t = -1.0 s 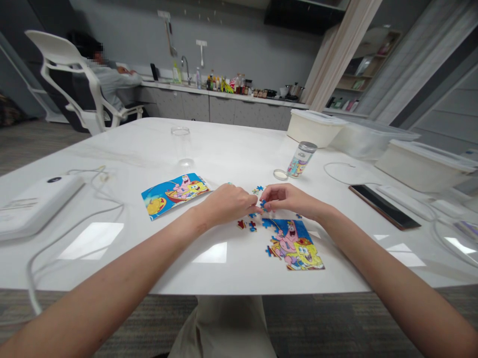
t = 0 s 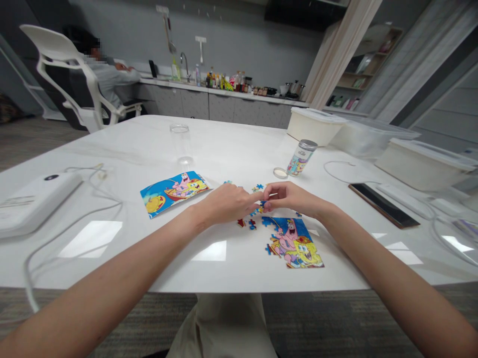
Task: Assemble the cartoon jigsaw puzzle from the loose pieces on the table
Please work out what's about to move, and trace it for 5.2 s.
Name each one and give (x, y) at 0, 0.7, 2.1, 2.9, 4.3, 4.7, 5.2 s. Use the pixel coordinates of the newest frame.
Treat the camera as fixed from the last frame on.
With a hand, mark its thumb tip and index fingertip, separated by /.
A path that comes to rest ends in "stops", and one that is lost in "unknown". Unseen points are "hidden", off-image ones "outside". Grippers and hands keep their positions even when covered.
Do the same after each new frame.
left hand: (252, 203)/(254, 199) (256, 207)/(252, 203) (252, 204)/(257, 199) (260, 214)/(258, 199) (254, 223)/(251, 216) (254, 222)/(251, 216) (255, 203)/(256, 197)

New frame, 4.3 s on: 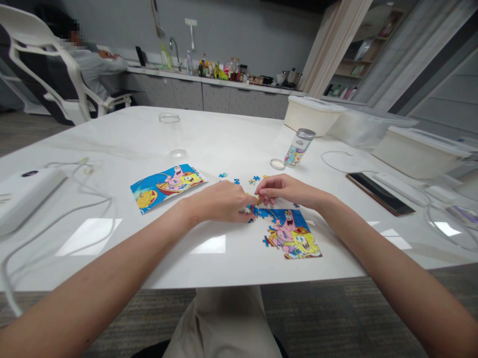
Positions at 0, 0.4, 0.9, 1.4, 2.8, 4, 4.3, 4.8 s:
left hand: (251, 215)/(248, 209) (251, 215)/(247, 209) (252, 195)/(252, 189) (251, 197)/(250, 190) (251, 197)/(252, 190) (223, 177)/(224, 178) (205, 175)/(208, 177) (210, 181)/(213, 184)
right hand: (258, 195)/(257, 198) (257, 196)/(256, 199) (258, 192)/(256, 198) (258, 199)/(261, 199) (259, 198)/(264, 195) (270, 172)/(272, 172) stops

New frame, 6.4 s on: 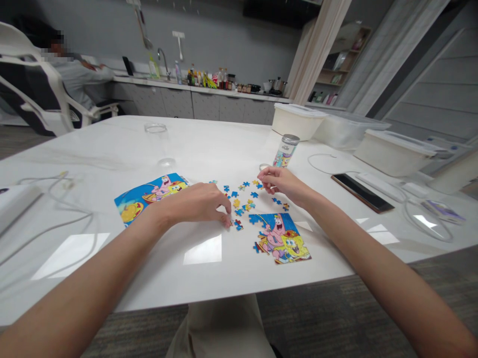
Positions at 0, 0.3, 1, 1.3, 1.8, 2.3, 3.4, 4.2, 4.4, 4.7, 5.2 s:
red puzzle piece: (229, 223) (228, 222) (242, 209) (244, 203) (246, 206) (248, 220) (268, 256) (273, 261) stops
left hand: (227, 220)/(229, 223) (227, 225)/(227, 223) (245, 214)/(235, 214) (247, 200)/(240, 212) (248, 212)/(228, 216) (245, 227)/(241, 224) (268, 250)/(265, 258) (261, 234)/(254, 242) (259, 261)/(257, 270) (269, 274)/(271, 269) (266, 273)/(272, 264)
right hand: (256, 181)/(260, 180) (257, 182)/(260, 181) (251, 191)/(253, 193) (248, 206)/(247, 206) (248, 206)/(248, 208) (253, 222)/(252, 218) (256, 212)/(256, 212) (258, 212)/(256, 212) (259, 218)/(263, 217) (266, 233)/(269, 226) (267, 236)/(265, 228)

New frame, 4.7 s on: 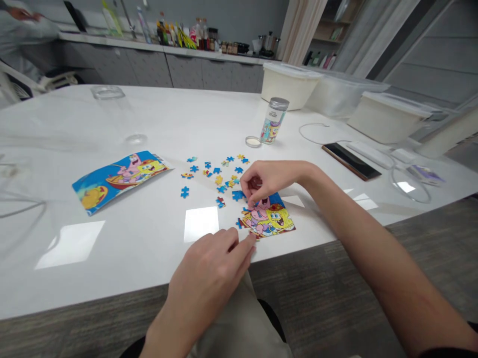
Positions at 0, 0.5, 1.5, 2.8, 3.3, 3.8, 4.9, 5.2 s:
blue and red puzzle piece: (220, 202) (220, 202) (220, 202) (220, 202) (220, 202) (220, 202) (222, 207) (230, 216)
left hand: (250, 249)/(253, 243) (247, 248)/(254, 239) (247, 245)/(248, 228) (246, 247)/(254, 234) (246, 248)/(254, 235) (245, 247)/(255, 235) (219, 212)/(223, 197) (226, 218)/(229, 200)
right hand: (249, 209)/(253, 202) (250, 211)/(249, 204) (244, 192)/(249, 192) (248, 167)/(265, 177) (264, 143)/(269, 156) (264, 147)/(269, 159) (262, 151)/(267, 161) (260, 152)/(267, 162)

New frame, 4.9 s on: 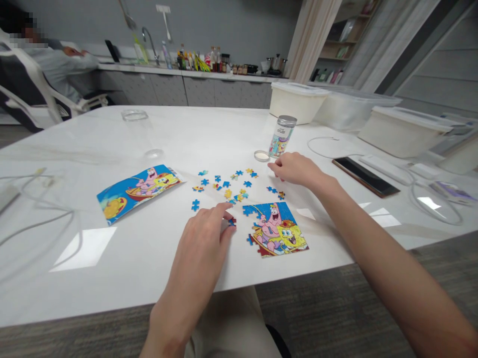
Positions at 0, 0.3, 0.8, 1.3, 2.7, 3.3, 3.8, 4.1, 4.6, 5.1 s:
blue and red puzzle piece: (232, 221) (239, 231) (255, 247) (255, 249) (252, 257) (252, 293) stops
left hand: (228, 226)/(233, 211) (235, 233)/(238, 215) (245, 247)/(250, 236) (248, 250)/(253, 244) (251, 273)/(263, 264) (253, 268)/(256, 240) (265, 254)/(260, 220) (265, 250)/(260, 219) (257, 242)/(256, 217) (254, 240)/(250, 213)
right hand: (271, 165)/(276, 175) (269, 167)/(276, 176) (269, 168)/(276, 177) (258, 225)/(260, 219) (256, 232)/(259, 222) (272, 215)/(262, 203) (276, 220)/(264, 205) (270, 227)/(260, 208) (258, 231)/(251, 210) (254, 228)/(245, 207)

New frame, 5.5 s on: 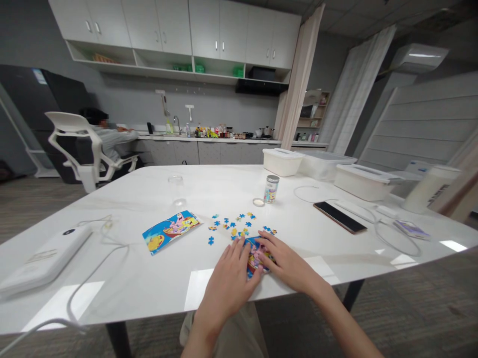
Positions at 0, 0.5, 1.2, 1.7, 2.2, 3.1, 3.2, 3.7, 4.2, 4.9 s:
bunch of loose puzzle pieces: (236, 224) (236, 224) (236, 224) (236, 224) (250, 223) (231, 219) (232, 220) (231, 219) (236, 218) (237, 218)
left hand: (259, 268)/(252, 245) (255, 264)/(252, 248) (256, 260)/(248, 244) (248, 255)/(246, 248) (244, 233)/(237, 231) (219, 234)/(221, 223) (222, 230)/(223, 222) (222, 227)/(223, 223) (227, 229)/(230, 218) (226, 229)/(227, 218)
right hand: (257, 255)/(253, 242) (262, 252)/(256, 243) (257, 261)/(251, 244) (259, 257)/(253, 241) (268, 243)/(262, 234) (243, 221)/(238, 213) (242, 229)/(236, 214) (241, 222)/(237, 214) (242, 218)/(236, 215) (247, 211)/(240, 209)

